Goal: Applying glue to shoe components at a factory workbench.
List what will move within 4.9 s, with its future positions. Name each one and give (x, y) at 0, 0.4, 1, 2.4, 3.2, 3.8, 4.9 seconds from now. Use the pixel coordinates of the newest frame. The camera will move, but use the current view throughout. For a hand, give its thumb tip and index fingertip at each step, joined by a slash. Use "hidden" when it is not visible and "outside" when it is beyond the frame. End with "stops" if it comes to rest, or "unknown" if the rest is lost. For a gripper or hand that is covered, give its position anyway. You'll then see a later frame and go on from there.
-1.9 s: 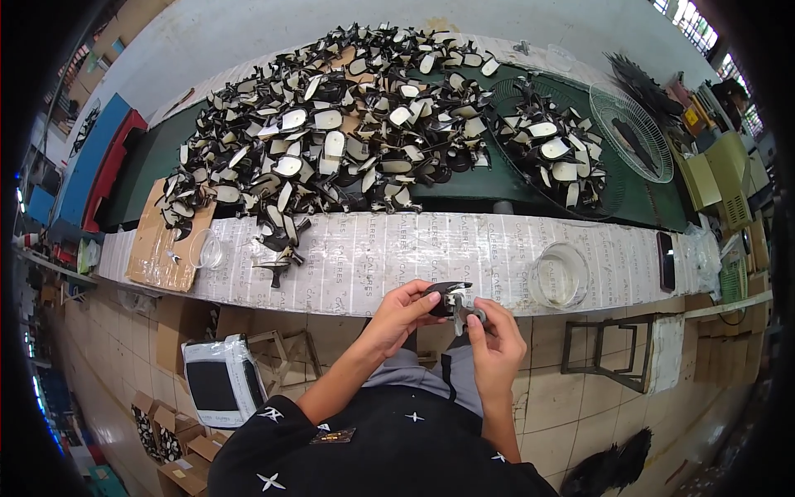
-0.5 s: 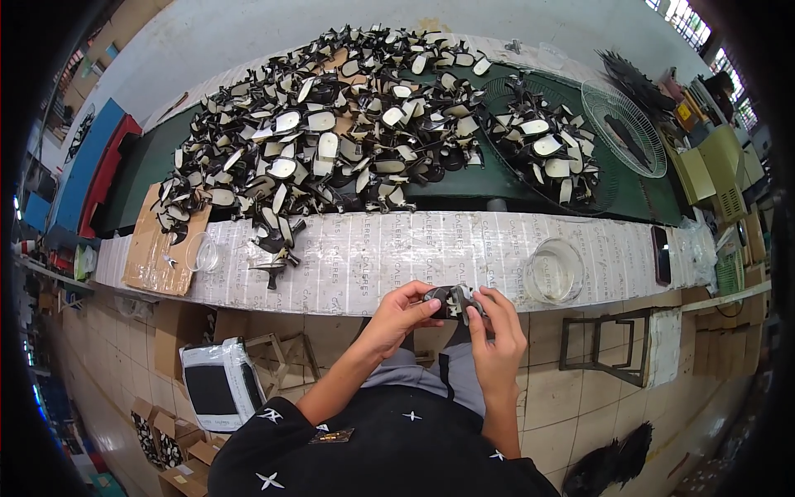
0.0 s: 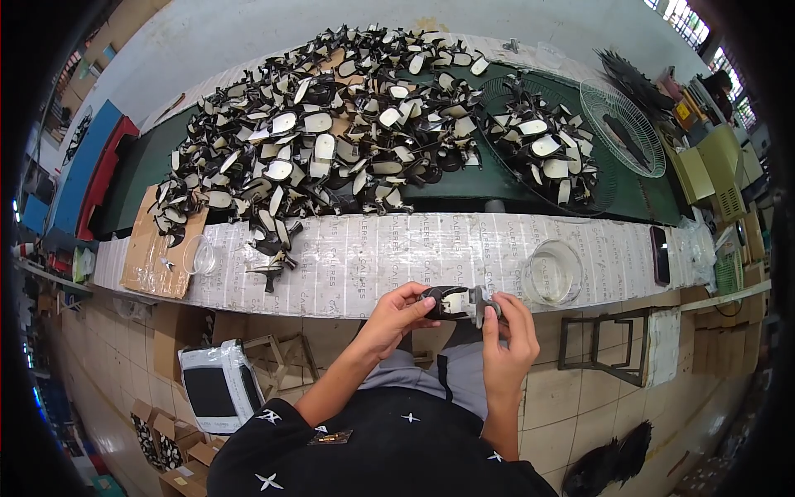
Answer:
small gray metal hand tool: (482, 306) (459, 312) (485, 245) (458, 247) (467, 248) (471, 246) (461, 301)
black and cream shoe heel: (447, 302) (441, 299) (418, 308) hidden hidden hidden hidden
black and cream shoe heel: hidden hidden hidden hidden (324, 243) (411, 269) (444, 288)
left hand: (430, 300)/(435, 297) (428, 298)/(436, 292) (417, 306)/(430, 293) (281, 236)/(267, 224) (308, 238)/(329, 223) (392, 256)/(418, 251) (432, 290)/(433, 290)
right hand: (490, 311)/(497, 296) (472, 316)/(474, 302) (508, 246)/(500, 235) (473, 245)/(468, 239) (484, 241)/(477, 236) (487, 240)/(482, 234) (465, 314)/(471, 301)

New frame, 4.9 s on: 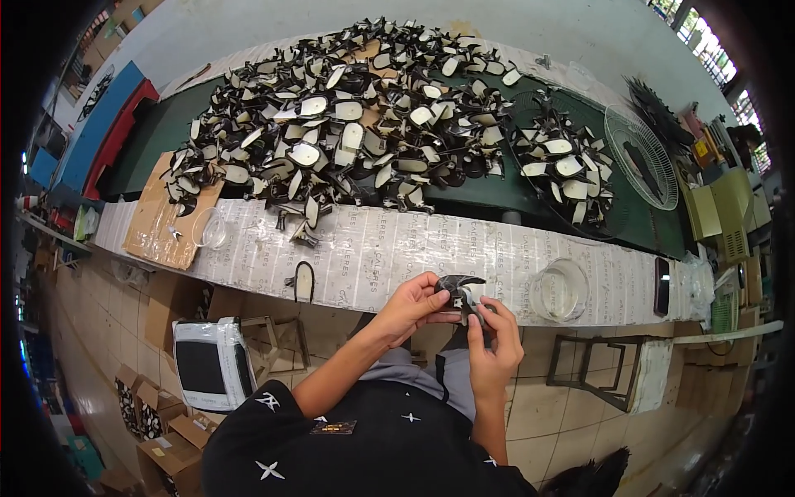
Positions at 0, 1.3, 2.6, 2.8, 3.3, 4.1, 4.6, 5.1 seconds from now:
small gray metal hand tool: (473, 307) (496, 306) (480, 309) (476, 308) (496, 305) (479, 317) (500, 277) (477, 278)
black and cream shoe heel: (457, 292) (461, 300) (459, 299) (458, 299) (461, 301) (454, 300) (402, 316) (396, 314)
left hand: (445, 292)/(446, 293) (446, 301)/(440, 303) (448, 302)/(441, 302) (448, 302)/(441, 302) (447, 301)/(439, 303) (443, 296)/(434, 301) (386, 320)/(415, 295) (365, 307)/(388, 296)
right hand: (475, 320)/(483, 308) (497, 318)/(506, 306) (487, 315)/(495, 301) (482, 316)/(490, 300) (501, 313)/(509, 300) (500, 317)/(496, 304) (519, 281)/(515, 268) (499, 283)/(496, 269)

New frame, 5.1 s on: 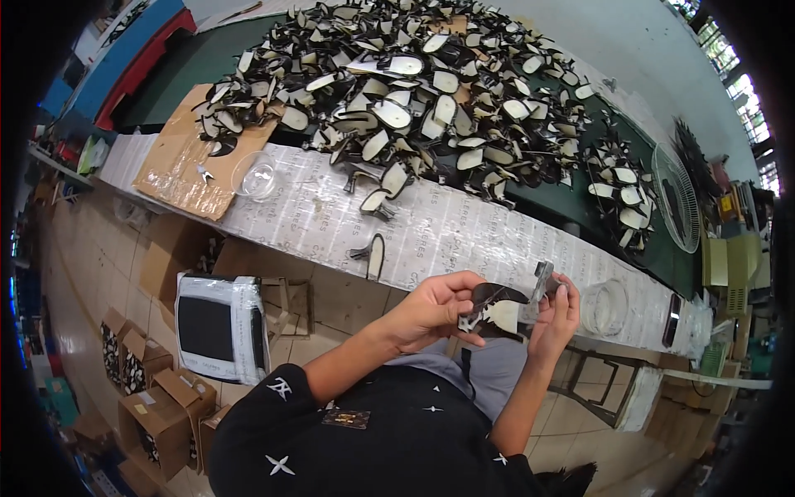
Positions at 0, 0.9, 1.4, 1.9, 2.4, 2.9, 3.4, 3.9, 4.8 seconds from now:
small gray metal hand tool: (544, 282) (545, 311) (553, 316) (560, 310) (553, 322) (550, 314) (549, 321) (554, 308) (535, 258)
black and cream shoe heel: (496, 312) (517, 308) (516, 308) (522, 306) (514, 304) (513, 299) (518, 306) (521, 309) (708, 198)
left hand: (468, 301)/(484, 291) (504, 312)/(497, 302) (502, 309)/(497, 302) (510, 312)/(504, 303) (501, 301)/(497, 301) (500, 296)/(490, 302) (508, 314)/(501, 308) (508, 317)/(501, 309) (688, 212)/(688, 173)
right hand: (565, 291)/(563, 277) (544, 321)/(554, 308) (558, 322)/(569, 310) (562, 320)/(571, 308) (563, 327)/(573, 312) (555, 322)/(566, 309) (556, 325)/(566, 312) (552, 320)/(564, 307) (552, 260)/(547, 253)

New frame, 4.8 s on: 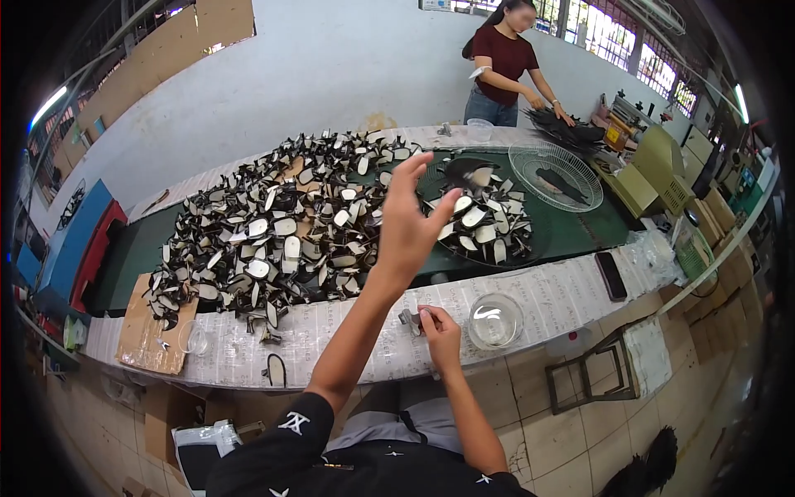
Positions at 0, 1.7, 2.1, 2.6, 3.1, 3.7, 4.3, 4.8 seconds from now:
small gray metal hand tool: (411, 319) (505, 319) (498, 319) (510, 317) (538, 327) (543, 328) (535, 330) (534, 329)
black and cream shoe heel: (276, 370) (368, 337) stops
left hand: (454, 202)/(435, 174) (379, 348)/(375, 332) (375, 339)/(365, 326) stops
right hand: (425, 313)/(421, 309) (520, 323)/(517, 311) (510, 326)/(508, 313) (523, 320)/(524, 310) (552, 324)/(552, 316) (555, 329)/(556, 320) (544, 343)/(546, 332) (542, 342)/(542, 331)

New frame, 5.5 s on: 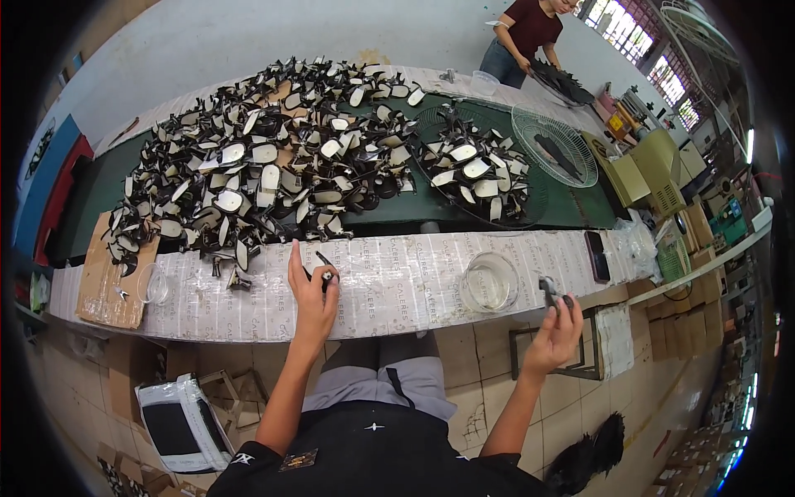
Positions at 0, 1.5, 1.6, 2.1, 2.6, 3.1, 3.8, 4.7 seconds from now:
small gray metal hand tool: (549, 291) (407, 319) (396, 323) (377, 324) (395, 328) (383, 318) (397, 307) (383, 324)
black and cream shoe heel: (323, 273) (345, 310) (349, 308) (359, 315) (361, 316) (364, 316) (371, 317) (364, 317)
left hand: (334, 281)/(334, 275) (343, 320)/(347, 310) (347, 321)/(350, 312) (355, 325)/(361, 317) (356, 325)/(363, 321) (360, 324)/(367, 321) (360, 326)/(369, 322) (355, 318)/(361, 323)
right hand: (547, 307)/(552, 295) (428, 325)/(429, 308) (411, 332)/(410, 316) (391, 334)/(387, 319) (415, 328)/(411, 314) (398, 326)/(394, 310) (410, 318)/(407, 303) (396, 327)/(396, 311)

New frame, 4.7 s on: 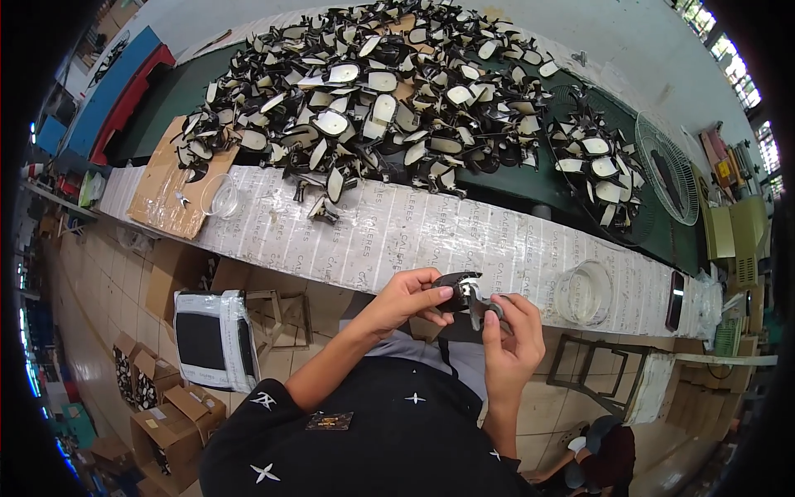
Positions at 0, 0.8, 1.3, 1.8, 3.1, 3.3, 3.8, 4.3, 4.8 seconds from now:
small gray metal hand tool: (478, 307) (522, 302) (520, 309) (530, 317) (508, 312) (506, 306) (548, 301) (506, 301) (493, 282)
black and cream shoe heel: (457, 291) (454, 291) (464, 361) (452, 395) (442, 352) (473, 324) (540, 301) hidden hidden
left hand: (448, 289)/(451, 295) (439, 282)/(449, 290) (443, 327)/(462, 348) (441, 364)/(460, 382) (424, 342)/(451, 344) (452, 306)/(476, 307) (530, 282)/(548, 284) (609, 137)/(619, 89) (367, 141)/(363, 99)
right hand: (491, 314)/(497, 297) (537, 311)/(543, 297) (539, 311)/(538, 298) (550, 320)/(548, 304) (530, 312)/(528, 298) (527, 306)/(527, 294) (559, 305)/(559, 293) (519, 303)/(520, 290) (509, 285)/(508, 270)

